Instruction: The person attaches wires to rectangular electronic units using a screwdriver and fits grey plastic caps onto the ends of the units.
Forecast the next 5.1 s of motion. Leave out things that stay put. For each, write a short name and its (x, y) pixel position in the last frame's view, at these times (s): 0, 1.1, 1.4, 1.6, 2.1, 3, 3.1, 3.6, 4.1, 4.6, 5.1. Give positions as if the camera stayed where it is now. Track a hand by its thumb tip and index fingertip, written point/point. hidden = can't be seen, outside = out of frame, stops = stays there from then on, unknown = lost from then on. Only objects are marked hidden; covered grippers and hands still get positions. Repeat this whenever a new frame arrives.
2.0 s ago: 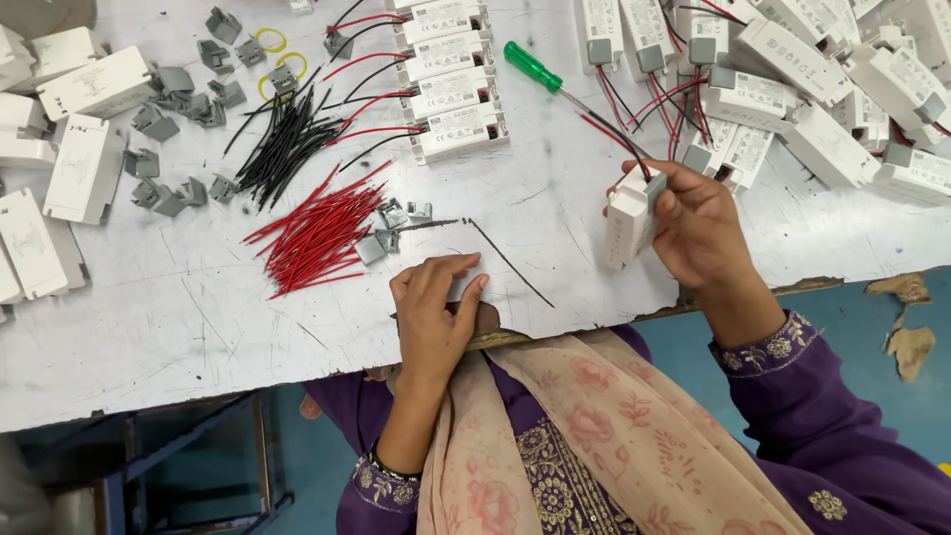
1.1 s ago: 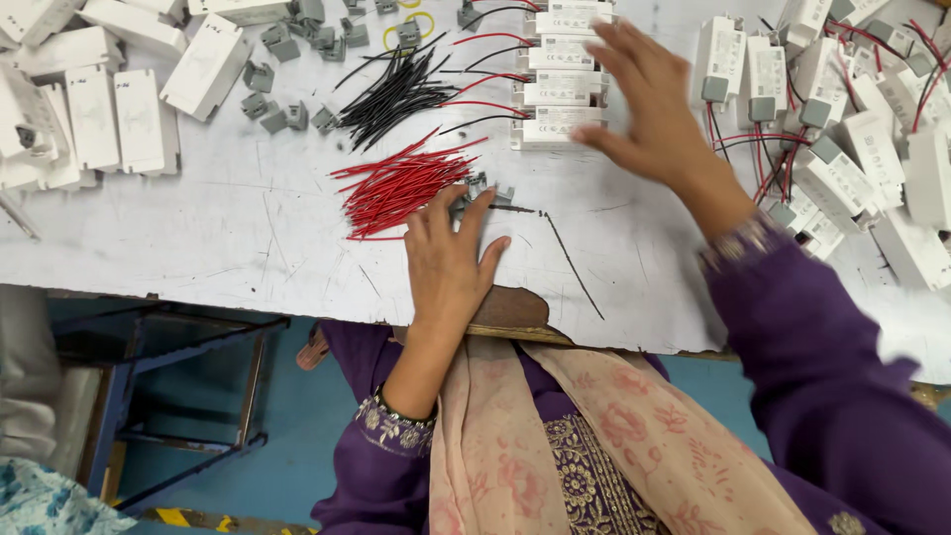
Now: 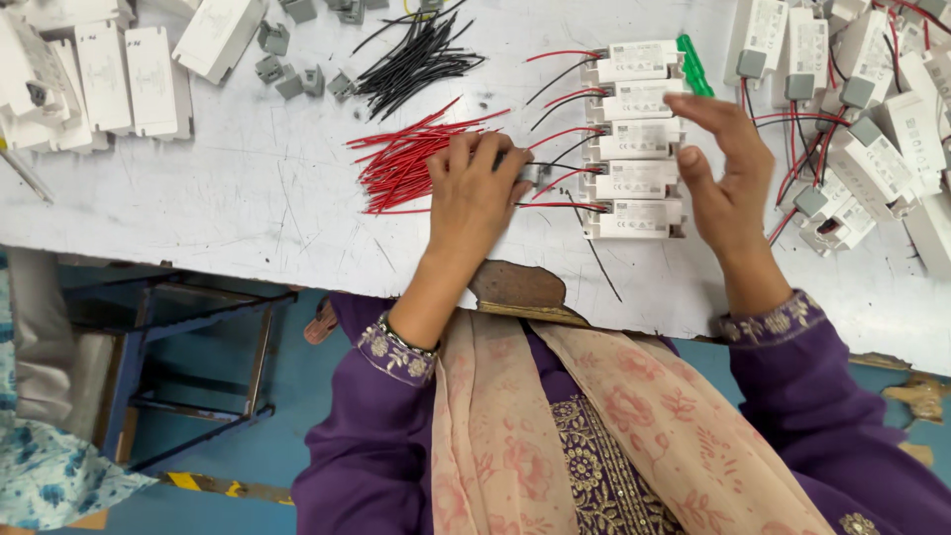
white electronic unit with wires: (635, 220) (635, 220) (635, 220) (635, 220) (635, 220) (635, 220) (635, 220) (634, 223) (639, 240) (636, 248) (655, 246)
grey plastic cap: hidden (612, 277) (641, 283) (620, 288) (612, 286) (597, 284) (610, 278) (614, 219) (612, 236) (610, 247) (628, 249)
left hand: (526, 184)/(526, 155) (582, 280)/(597, 262) (585, 285)/(601, 270) (600, 290)/(617, 272) (569, 301)/(571, 281) (585, 277)/(585, 287) (597, 270)/(597, 279) (574, 233)/(579, 224) (581, 252)/(580, 242) (583, 253)/(578, 245) (591, 274)/(594, 241)
right hand: (673, 149)/(671, 108) (613, 270)/(624, 257) (630, 286)/(645, 275) (637, 288)/(644, 279) (625, 260)/(626, 254) (601, 299)/(611, 264) (609, 289)/(621, 255) (622, 232)/(614, 201) (622, 248)/(606, 220) (622, 254)/(607, 237) (619, 269)/(615, 222)

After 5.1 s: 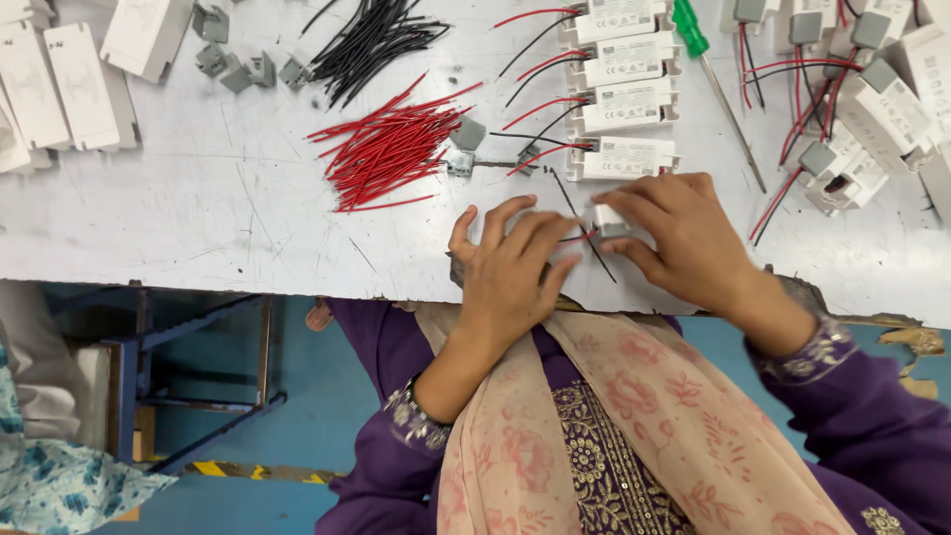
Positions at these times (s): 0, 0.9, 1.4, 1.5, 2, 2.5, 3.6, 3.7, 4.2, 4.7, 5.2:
white electronic unit with wires: (642, 221) (645, 237) (729, 209) (912, 89) hidden hidden hidden hidden hidden hidden hidden
white electronic unit with wires: (627, 158) (627, 158) (627, 158) (627, 158) (627, 158) (627, 158) (612, 156) (611, 153) (597, 226) stops
grey plastic cap: (612, 227) (606, 244) (685, 216) hidden hidden hidden hidden hidden hidden hidden hidden
grey plastic cap: (468, 134) (468, 134) (468, 134) (468, 134) (475, 135) (559, 258) (618, 126) (607, 134) (585, 220) (564, 225) (564, 227)
grey plastic cap: (461, 165) (461, 165) (461, 165) (461, 165) (511, 194) (565, 226) hidden hidden hidden hidden hidden
grey plastic cap: (528, 158) (528, 158) (528, 158) (528, 158) (528, 158) (528, 158) (528, 158) (529, 154) (499, 242) hidden hidden
left hand: (573, 257)/(574, 222) (590, 250)/(593, 223) (633, 247)/(628, 207) (605, 231)/(602, 190) (484, 159)/(465, 109) (547, 233)/(587, 225) (533, 155)/(501, 133) (524, 151)/(509, 149) (542, 235)/(543, 220) (537, 233)/(527, 229) (542, 237)/(534, 229)
right hand: (604, 249)/(598, 198) (594, 240)/(604, 219) (688, 234)/(723, 212) (860, 142)/(916, 120) (754, 132)/(778, 101) (594, 223)/(574, 183) (617, 143)/(621, 111) (611, 146)/(609, 116) (592, 234)/(590, 201) (561, 235)/(553, 204) (561, 240)/(554, 210)

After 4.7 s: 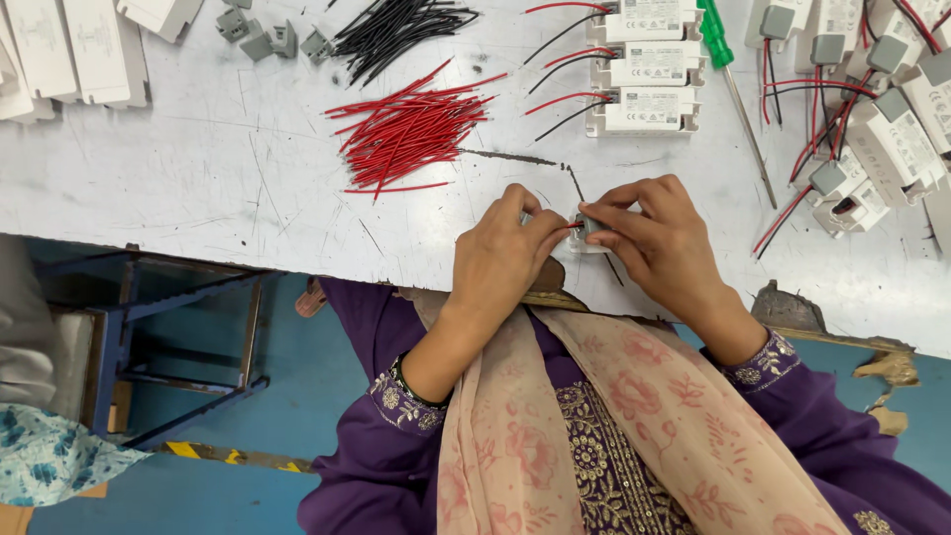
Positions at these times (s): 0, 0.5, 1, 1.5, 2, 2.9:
white electronic unit with wires: (621, 235) (620, 234) (624, 238) (631, 238) (637, 232) (634, 212)
left hand: (566, 233)/(556, 229) (571, 238)/(564, 229) (574, 240)/(563, 229) (576, 244)/(559, 239) (578, 240)/(558, 237) (602, 232)/(597, 192)
right hand: (590, 237)/(585, 205) (589, 242)/(585, 212) (588, 244)/(589, 220) (608, 171)/(595, 179) (673, 140)/(656, 215) (605, 230)/(616, 195)

